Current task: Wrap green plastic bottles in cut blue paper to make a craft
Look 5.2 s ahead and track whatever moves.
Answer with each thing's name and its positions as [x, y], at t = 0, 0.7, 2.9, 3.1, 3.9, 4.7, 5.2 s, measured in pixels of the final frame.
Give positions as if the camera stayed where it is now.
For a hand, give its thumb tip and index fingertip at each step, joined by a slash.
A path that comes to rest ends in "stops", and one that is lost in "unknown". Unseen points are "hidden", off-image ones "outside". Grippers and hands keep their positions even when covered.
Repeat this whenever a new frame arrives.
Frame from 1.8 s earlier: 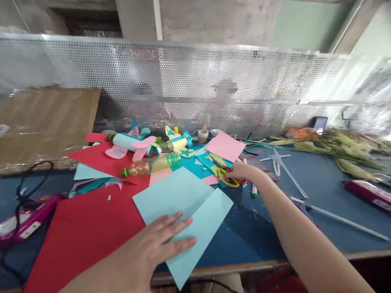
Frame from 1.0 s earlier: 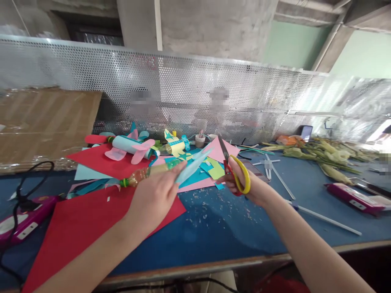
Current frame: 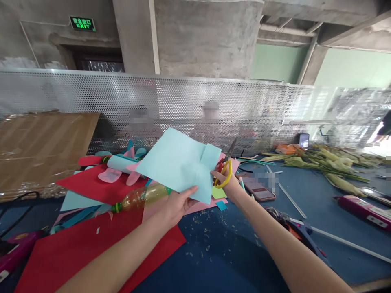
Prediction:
light blue paper sheet: [179, 164] [142, 168] [158, 156] [158, 155] [159, 162] [155, 156] [158, 155]
red and yellow scissors: [225, 176] [194, 207] [199, 212] [199, 212] [197, 214] [196, 211] [198, 209]
left hand: [199, 185]/[194, 173] [159, 168]/[158, 161] [169, 167]/[172, 157] [169, 167]/[172, 156] [174, 169]/[174, 158] [172, 171]/[164, 157] [169, 171]/[165, 157]

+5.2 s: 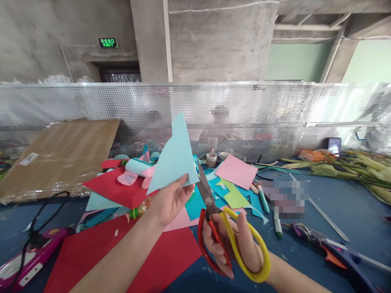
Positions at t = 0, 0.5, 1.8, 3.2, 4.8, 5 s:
light blue paper sheet: [175, 160] [177, 157] [175, 166] [176, 185] [162, 217] [159, 226]
red and yellow scissors: [218, 220] [217, 222] hidden [222, 211] [224, 221] [225, 222]
left hand: [186, 176]/[182, 161] [186, 176]/[182, 161] [194, 183]/[188, 167] [180, 161]/[176, 158] [163, 173]/[163, 168] [165, 179]/[167, 171]
right hand: [241, 207]/[209, 242] [235, 215]/[205, 238] unknown

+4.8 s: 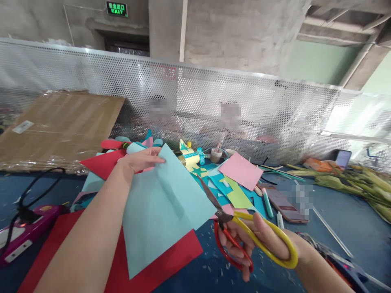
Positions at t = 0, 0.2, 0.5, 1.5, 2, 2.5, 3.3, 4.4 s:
light blue paper sheet: [162, 208] [158, 217] [160, 214] [159, 215] [158, 216] [158, 216] [157, 215] [160, 218]
left hand: [167, 162]/[168, 156] [169, 168]/[172, 160] [171, 166]/[172, 165] [167, 164]/[166, 166] [167, 164]/[169, 162] [166, 164]/[168, 162] [166, 163]/[168, 161] [170, 167]/[171, 167]
right hand: [250, 211]/[227, 248] [247, 211]/[224, 246] [248, 210]/[225, 249] [249, 203]/[229, 245] [252, 203]/[227, 243] [252, 203]/[228, 245] [253, 206]/[230, 247] [249, 205]/[228, 243]

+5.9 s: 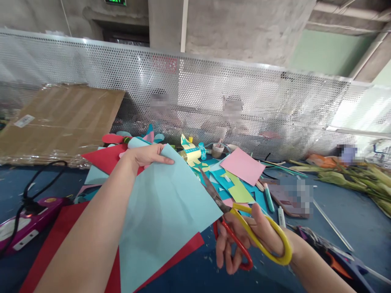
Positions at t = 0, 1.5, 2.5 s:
left hand: [173, 164]/[176, 164] [175, 161]/[174, 161] [186, 170]/[188, 167]

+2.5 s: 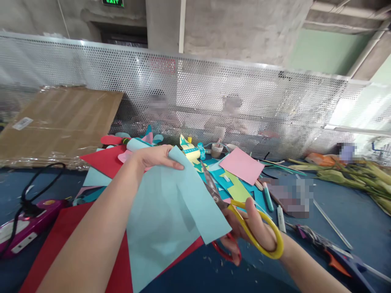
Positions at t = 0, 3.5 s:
light blue paper sheet: [168, 216] [172, 226]
left hand: [184, 170]/[186, 168] [195, 183]/[198, 179]

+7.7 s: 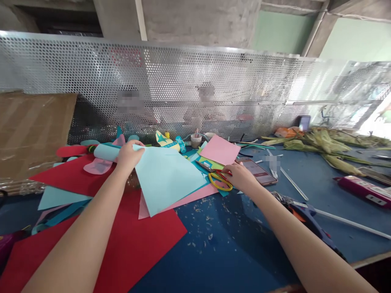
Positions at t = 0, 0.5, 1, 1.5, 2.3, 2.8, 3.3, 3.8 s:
light blue paper strip: [168, 155] [161, 153] [161, 155] [196, 140] [225, 259] stops
light blue pen: [242, 173] [245, 171] [237, 163] [235, 155] hidden [196, 212] [197, 210] [183, 210]
left hand: [143, 150]/[144, 147] [144, 148]/[146, 148] [143, 151]/[146, 153] [182, 145]/[181, 127] [203, 204]/[199, 194] [199, 203]/[204, 205] [202, 202]/[204, 202] [204, 235]/[209, 229]
right hand: [223, 174]/[223, 169] [240, 172]/[242, 167] [232, 166]/[234, 162] [237, 158]/[231, 154] [205, 185]/[215, 187] [191, 194]/[204, 199] [194, 195]/[206, 195] [207, 182]/[210, 183]

